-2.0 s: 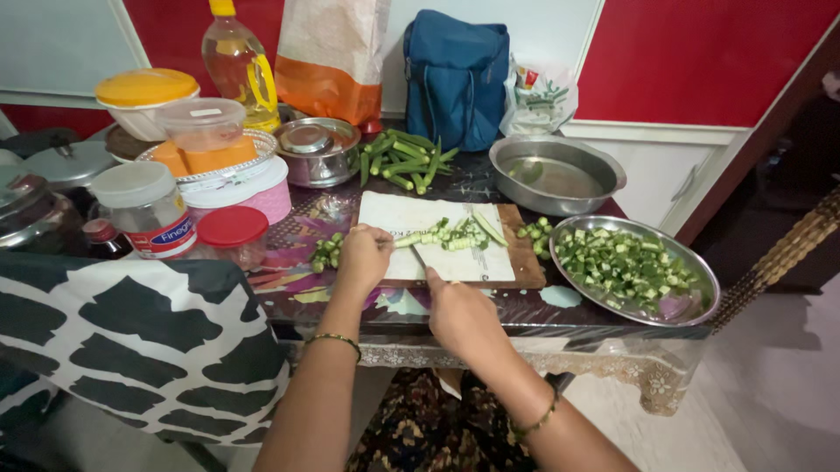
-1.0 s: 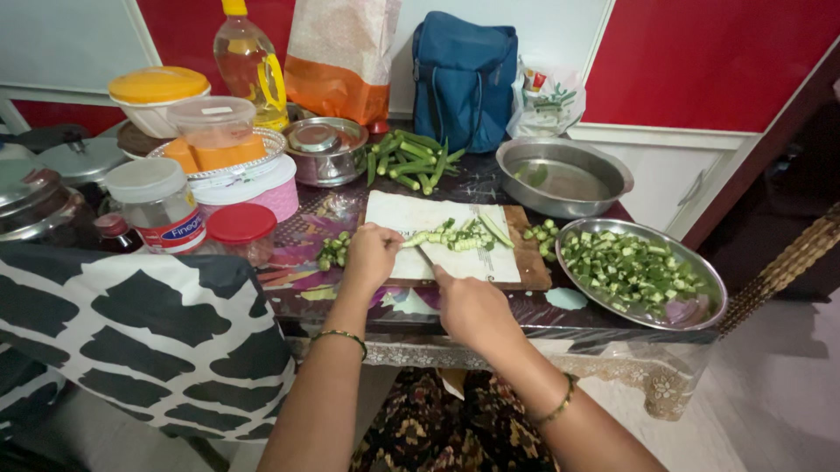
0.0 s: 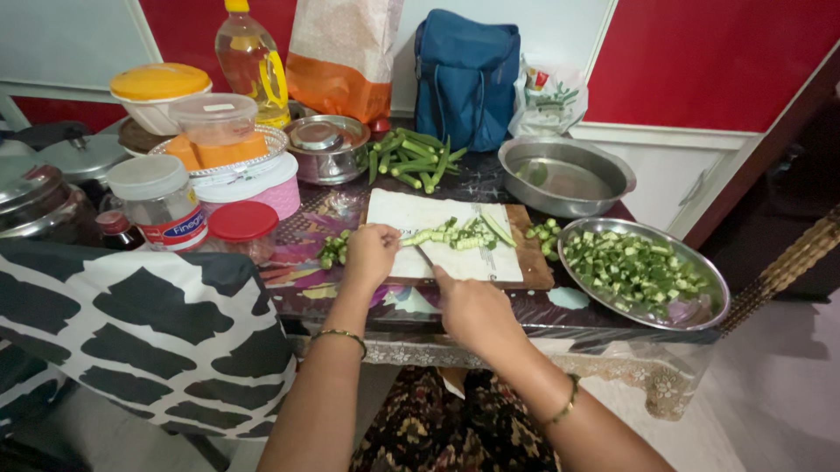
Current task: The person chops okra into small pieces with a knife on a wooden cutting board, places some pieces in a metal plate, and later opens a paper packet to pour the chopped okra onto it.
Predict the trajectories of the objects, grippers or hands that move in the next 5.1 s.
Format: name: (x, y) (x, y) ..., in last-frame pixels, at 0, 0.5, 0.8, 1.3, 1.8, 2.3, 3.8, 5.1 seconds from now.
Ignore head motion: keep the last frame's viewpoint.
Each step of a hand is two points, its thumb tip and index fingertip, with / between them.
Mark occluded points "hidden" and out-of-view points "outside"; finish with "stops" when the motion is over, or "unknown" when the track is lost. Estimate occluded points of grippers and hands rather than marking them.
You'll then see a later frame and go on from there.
knife with orange handle: (432, 265) (417, 248) (410, 242) (428, 265) (413, 249) (418, 261) (561, 220) (536, 227)
long split okra pod: (497, 228) (497, 228) (497, 228) (497, 228) (497, 228) (497, 228) (513, 236) (404, 250)
left hand: (399, 242)/(398, 236) (398, 243)/(398, 239) (396, 242)/(398, 239) (396, 244)/(397, 237) (394, 242)/(396, 237) (395, 244)/(395, 237) (504, 247)/(512, 225) (391, 253)/(390, 242)
right hand: (452, 301)/(440, 268) (431, 274)/(422, 249) (427, 268)/(416, 243) (445, 295)/(435, 267) (431, 273)/(419, 250) (433, 291)/(426, 267) (561, 247)/(567, 219) (537, 253)/(542, 227)

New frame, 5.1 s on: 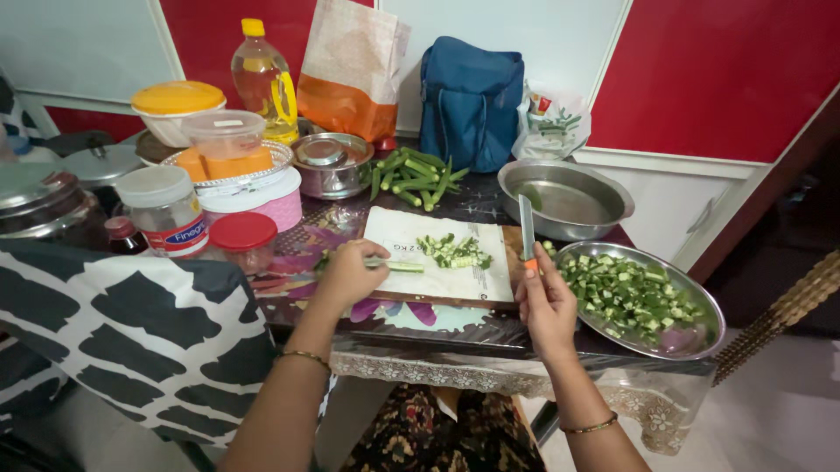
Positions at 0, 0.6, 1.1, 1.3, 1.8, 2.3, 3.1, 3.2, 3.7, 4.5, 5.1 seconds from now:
knife with orange handle: (529, 246) (468, 254) (425, 261) (419, 258) (432, 285) (415, 266) (422, 278) (417, 271) (409, 265) (406, 265) (415, 285)
left hand: (385, 267)/(385, 256) (407, 264)/(403, 257) (407, 264)/(402, 259) (404, 264)/(401, 259) (401, 265)/(400, 259) (400, 262)/(398, 259) (393, 268)/(395, 261) (391, 267)/(395, 259) (393, 263)/(394, 258) (395, 264)/(392, 259) (393, 262)/(395, 253)
right hand: (529, 272)/(535, 246) (483, 283)/(486, 251) (438, 287)/(430, 267) (433, 282)/(427, 265) (452, 313)/(441, 290) (427, 291)/(422, 271) (439, 308)/(433, 287) (430, 299)/(426, 278) (417, 296)/(417, 270) (418, 293)/(414, 272) (439, 319)/(429, 296)

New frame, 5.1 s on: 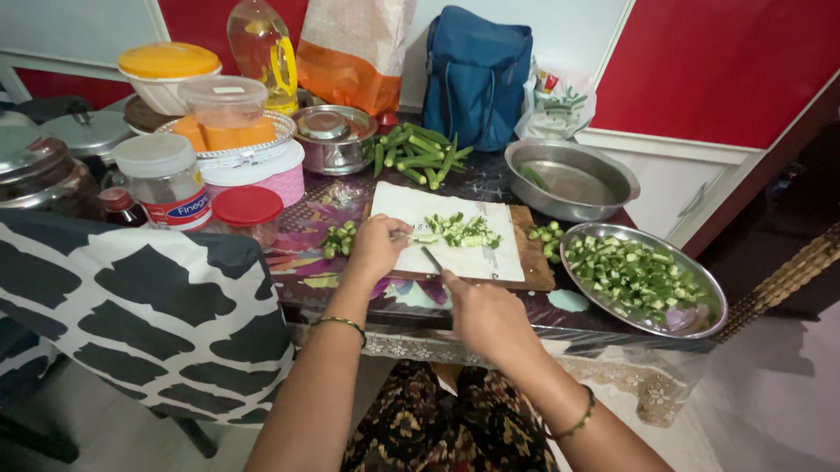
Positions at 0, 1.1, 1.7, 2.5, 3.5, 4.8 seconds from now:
knife with orange handle: (437, 265) (440, 268) (422, 243) (430, 252) (434, 260) (418, 250)
left hand: (407, 241)/(409, 232) (409, 246)/(407, 241) (407, 243)/(406, 239) (395, 241)/(392, 227) (396, 248)/(395, 243) (395, 246)/(389, 247)
right hand: (462, 299)/(450, 276) (459, 300)/(449, 276) (438, 275)/(429, 247) (441, 279)/(436, 256) (451, 288)/(443, 267) (431, 277)/(424, 253)

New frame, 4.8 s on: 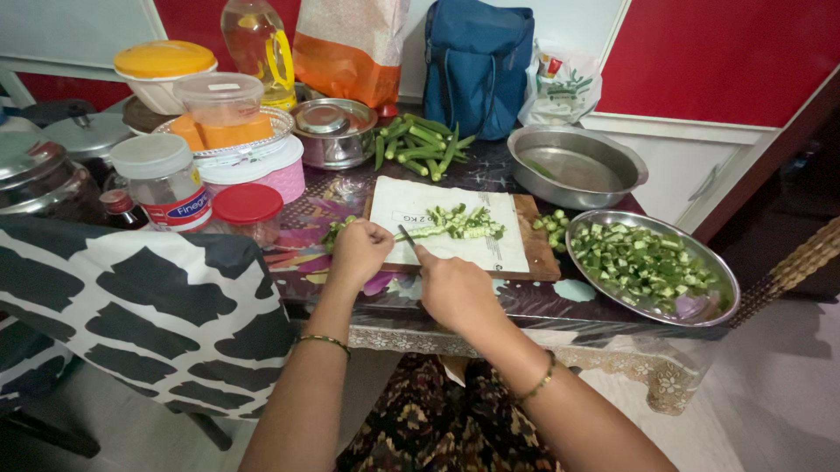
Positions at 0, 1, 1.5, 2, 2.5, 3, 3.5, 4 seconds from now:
knife with orange handle: (412, 244) (402, 242) (456, 241) (531, 224) (531, 220) (531, 193) (533, 210) (529, 215)
left hand: (390, 240)/(385, 240) (389, 242)/(386, 239) (389, 239)/(388, 238) (417, 226)/(414, 227) (422, 210)/(417, 210) (417, 155)/(410, 154) (455, 156)/(450, 137) (445, 153)/(459, 139)
right hand: (426, 271)/(419, 247) (426, 279)/(412, 246) (477, 274)/(467, 249) (538, 253)/(539, 223) (536, 249)/(538, 221) (532, 217)/(536, 194) (536, 234)/(539, 212) (532, 241)/(534, 220)

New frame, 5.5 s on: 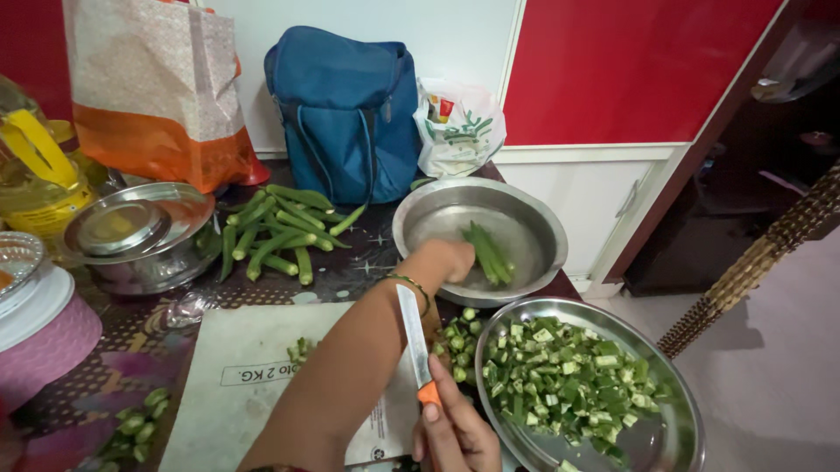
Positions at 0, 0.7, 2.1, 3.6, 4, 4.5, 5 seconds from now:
knife with orange handle: (421, 367) (418, 368) (432, 371) outside (230, 447) outside outside
whole green okra pod: hidden hidden (425, 261) (237, 433) (229, 435) (209, 431) (244, 454)
small bunch of okra pods: (487, 252) (510, 235) (452, 275) stops
left hand: (467, 267)/(463, 257) (490, 240)/(484, 243) (409, 274)/(414, 252) (249, 447)/(251, 433) (243, 454)/(246, 445) (218, 457)/(219, 434) (196, 426)/(203, 430)
right hand: (426, 410)/(431, 365) (426, 415)/(427, 369) (438, 424)/(445, 369) outside outside/(249, 440) outside outside

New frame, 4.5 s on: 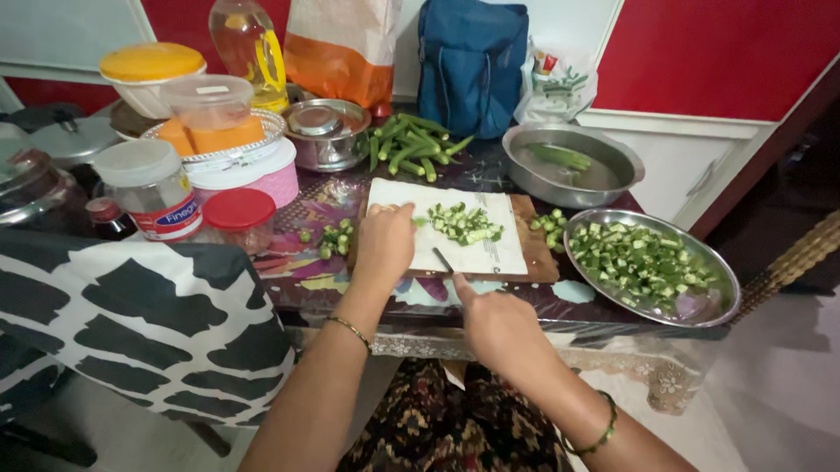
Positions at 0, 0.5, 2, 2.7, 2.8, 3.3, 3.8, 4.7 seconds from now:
knife with orange handle: (448, 266) (466, 242) (473, 204) (438, 237) (436, 238) (425, 235) (459, 253) (543, 185)
whole green okra pod: (399, 224) (417, 244) (450, 247) (415, 235) (410, 236) (407, 238) (408, 235) (414, 250)
left hand: (414, 229)/(413, 218) (404, 208)/(404, 215) (432, 262)/(453, 253) (415, 243)/(419, 231) (417, 241)/(415, 232) (417, 244)/(416, 239) (412, 241)/(411, 232) (407, 248)/(424, 247)
right hand: (480, 315)/(463, 274) (472, 266)/(475, 263) (461, 231)/(461, 235) (451, 263)/(444, 237) (448, 265)/(440, 239) (442, 260)/(434, 236) (464, 290)/(470, 253) (534, 207)/(549, 222)

